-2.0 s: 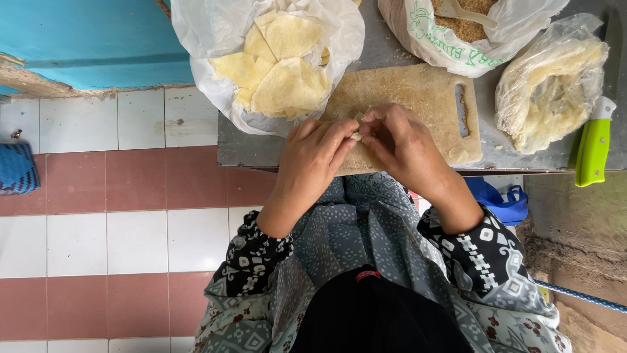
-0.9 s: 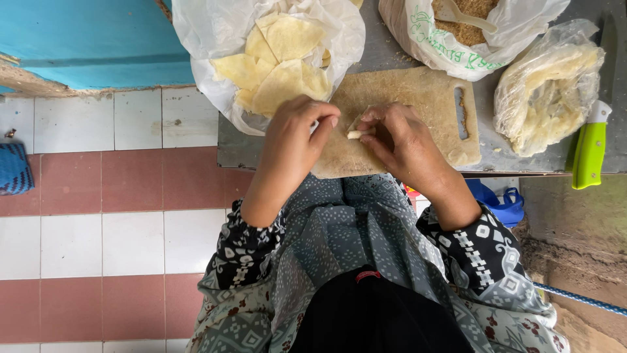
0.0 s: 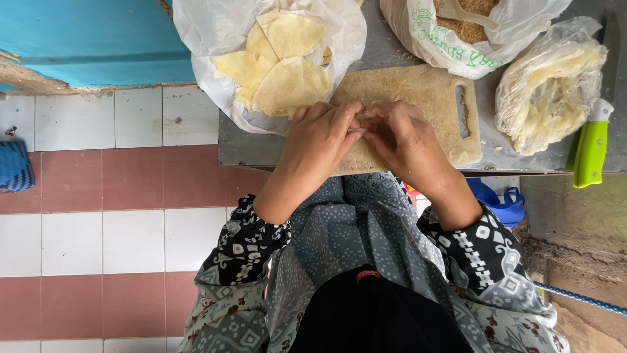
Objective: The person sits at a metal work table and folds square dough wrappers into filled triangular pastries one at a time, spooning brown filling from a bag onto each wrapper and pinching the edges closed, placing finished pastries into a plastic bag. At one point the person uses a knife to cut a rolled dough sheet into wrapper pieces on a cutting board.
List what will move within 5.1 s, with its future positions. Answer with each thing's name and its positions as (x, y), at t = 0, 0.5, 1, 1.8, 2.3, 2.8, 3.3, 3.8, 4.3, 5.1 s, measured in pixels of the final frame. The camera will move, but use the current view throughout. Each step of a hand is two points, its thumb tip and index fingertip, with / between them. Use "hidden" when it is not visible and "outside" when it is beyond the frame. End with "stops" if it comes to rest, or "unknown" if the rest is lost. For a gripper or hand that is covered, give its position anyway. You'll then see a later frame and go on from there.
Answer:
small rolled dough pastry: (361, 126) (361, 125) (356, 125) (357, 112) hidden hidden hidden hidden hidden hidden
pale dough wrapper: hidden hidden hidden hidden hidden hidden (296, 84) (313, 82) (320, 81) (308, 174)
narrow dough wrapper piece: hidden hidden hidden hidden hidden hidden hidden hidden (345, 117) (284, 67)
left hand: (358, 135)/(359, 108) (361, 135)/(360, 116) (336, 118)/(338, 96) (310, 102)/(287, 59) (244, 127)/(201, 101) (269, 125)/(258, 114) (270, 123)/(262, 120) (311, 93)/(295, 69) (307, 82)/(308, 70) (310, 164)/(309, 156)
right hand: (367, 135)/(373, 110) (369, 135)/(374, 109) (363, 130)/(368, 108) (364, 118)/(367, 63) (364, 64)/(358, 9) outside (315, 105)/(310, 86) (330, 62)/(328, 65) (330, 77)/(323, 61) (316, 110)/(298, 56)

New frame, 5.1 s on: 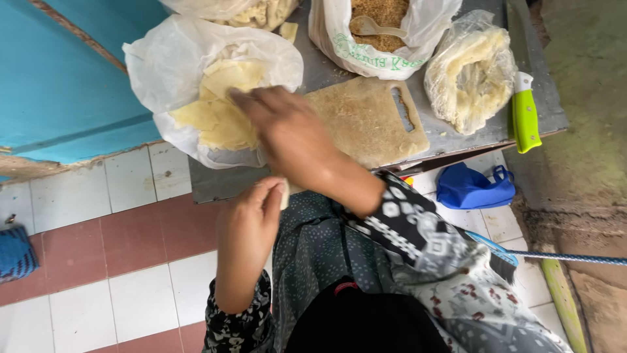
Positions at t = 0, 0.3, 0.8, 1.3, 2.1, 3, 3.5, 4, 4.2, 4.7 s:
pale dough wrapper: (283, 194) (381, 138) (350, 142) (337, 151) (347, 151) (339, 159) (341, 154) (347, 148) stops
small pale plastic spoon: (377, 28) (377, 28) (377, 28) (377, 28) (377, 28) (374, 27) (404, 52) (356, 152) (353, 155) (361, 127)
left hand: (282, 184)/(281, 178) (355, 147)/(355, 133) (338, 146)/(328, 131) (328, 150)/(315, 140) (327, 151)/(318, 151) (317, 162)/(310, 165) (320, 163)/(315, 155) (322, 160)/(316, 160) (323, 158)/(317, 158) (338, 157)/(332, 153)
right hand: (277, 135)/(247, 92) (432, 155)/(416, 127) (438, 170)/(414, 152) (368, 153)/(339, 127) (414, 99)/(401, 77) (387, 23)/(388, 23) (442, 54)/(441, 59) (403, 161)/(398, 152) (413, 185)/(389, 162) (415, 150)/(403, 138)

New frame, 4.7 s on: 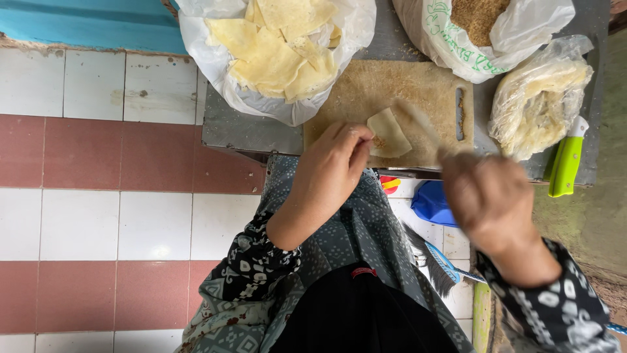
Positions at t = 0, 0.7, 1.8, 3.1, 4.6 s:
small pale plastic spoon: (421, 122) (475, 21) stops
left hand: (368, 143)/(364, 138) (366, 150)/(362, 138) (372, 151)/(371, 143) (368, 137)/(361, 132) (368, 131)/(387, 99)
right hand: (450, 162)/(446, 146) (414, 143)/(424, 139) (390, 168)/(384, 149) (381, 146)/(395, 133) (388, 144)/(400, 117)

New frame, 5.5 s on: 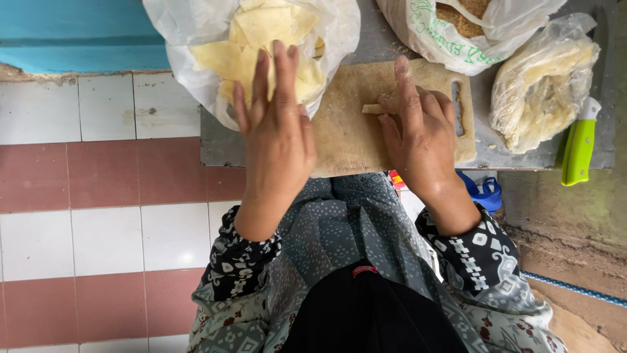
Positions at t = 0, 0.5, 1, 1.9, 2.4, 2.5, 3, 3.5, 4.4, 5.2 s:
pale dough wrapper: hidden hidden hidden (330, 73) (359, 125) (366, 142) (371, 143) (434, 114) (383, 129) (356, 139)
green-handled kitchen knife: (589, 109) (589, 109) (589, 109) (589, 109) (589, 109) (589, 109) (589, 109) (589, 109) (589, 109) (614, 147)
left hand: (299, 101)/(276, 51) (253, 111)/(199, 73) (265, 113)/(226, 76) (326, 97)/(316, 75) (352, 134)/(342, 121) (360, 140)/(353, 125) (353, 147)/(353, 132) (267, 77)/(262, 60) (380, 105)/(378, 100) (347, 132)/(340, 112)
right hand: (388, 119)/(405, 65) outside outside (346, 61)/(337, 56) (385, 131)/(379, 125) (384, 136)/(377, 130) (397, 149)/(386, 140) (467, 116)/(464, 106) (478, 156)/(481, 152) (575, 171)/(605, 145)

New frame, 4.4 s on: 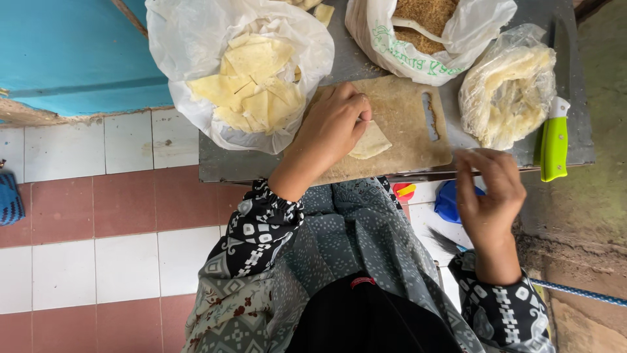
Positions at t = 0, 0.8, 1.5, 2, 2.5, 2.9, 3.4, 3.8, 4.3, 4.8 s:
pale dough wrapper: (368, 140) (341, 151) (335, 141) (335, 141) (335, 141) (335, 141) (338, 139) (346, 157) stops
green-handled kitchen knife: (558, 108) (594, 142) (366, 193) (364, 197) (364, 184) (370, 191) (543, 168) (571, 94) stops
thin dough scrap: hidden hidden hidden (366, 145) (366, 145) (366, 145) (366, 145) (366, 145) (370, 129) (361, 131)
left hand: (365, 119)/(362, 115) (334, 145)/(326, 127) (341, 175)/(329, 136) (342, 180)/(328, 137) (346, 176)/(333, 132) (348, 172)/(333, 131) (353, 158)/(354, 143) (357, 137)/(364, 126) (368, 132)/(373, 121) (318, 94)/(321, 82)
right hand: (464, 160)/(465, 156) (563, 168)/(588, 141) (359, 255)/(354, 194) (359, 244)/(346, 195) (363, 240)/(354, 182) (367, 242)/(358, 181) (498, 195)/(543, 157) (558, 119)/(576, 88) (561, 101)/(588, 78) (594, 93)/(586, 86)

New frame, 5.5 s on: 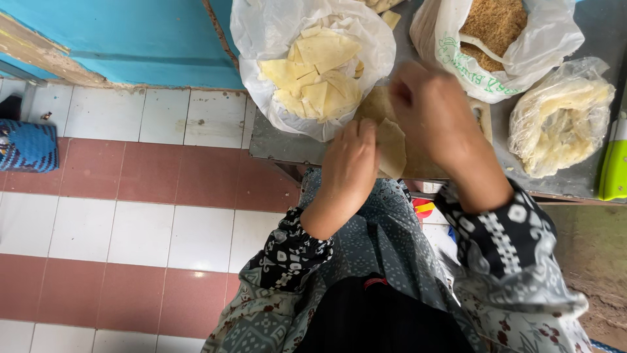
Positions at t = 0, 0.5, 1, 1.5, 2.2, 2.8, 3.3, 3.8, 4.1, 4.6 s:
pale dough wrapper: (389, 148) (391, 166) (424, 146) (422, 149) (389, 153) (386, 153) (395, 155) (387, 157) (388, 157) (395, 152)
small pale plastic spoon: (482, 46) (482, 46) (482, 46) (482, 46) (482, 46) (482, 46) (467, 50) (465, 36) (478, 39) (478, 99)
left hand: (375, 147)/(368, 135) (382, 157)/(379, 152) (404, 137)/(404, 128) (406, 136)/(410, 112) (374, 151)/(367, 104) (369, 155)/(363, 144) (364, 160)/(356, 155) (351, 160)/(349, 155) (351, 160)/(349, 155) (362, 158)/(359, 145)
right hand: (400, 95)/(401, 90) (393, 168)/(384, 134) (441, 156)/(442, 134) (532, 161)/(520, 146) (421, 160)/(395, 129) (411, 162)/(392, 127) (489, 74)/(478, 58) (476, 30)/(470, 29) (506, 31)/(499, 32) (522, 103)/(515, 100)

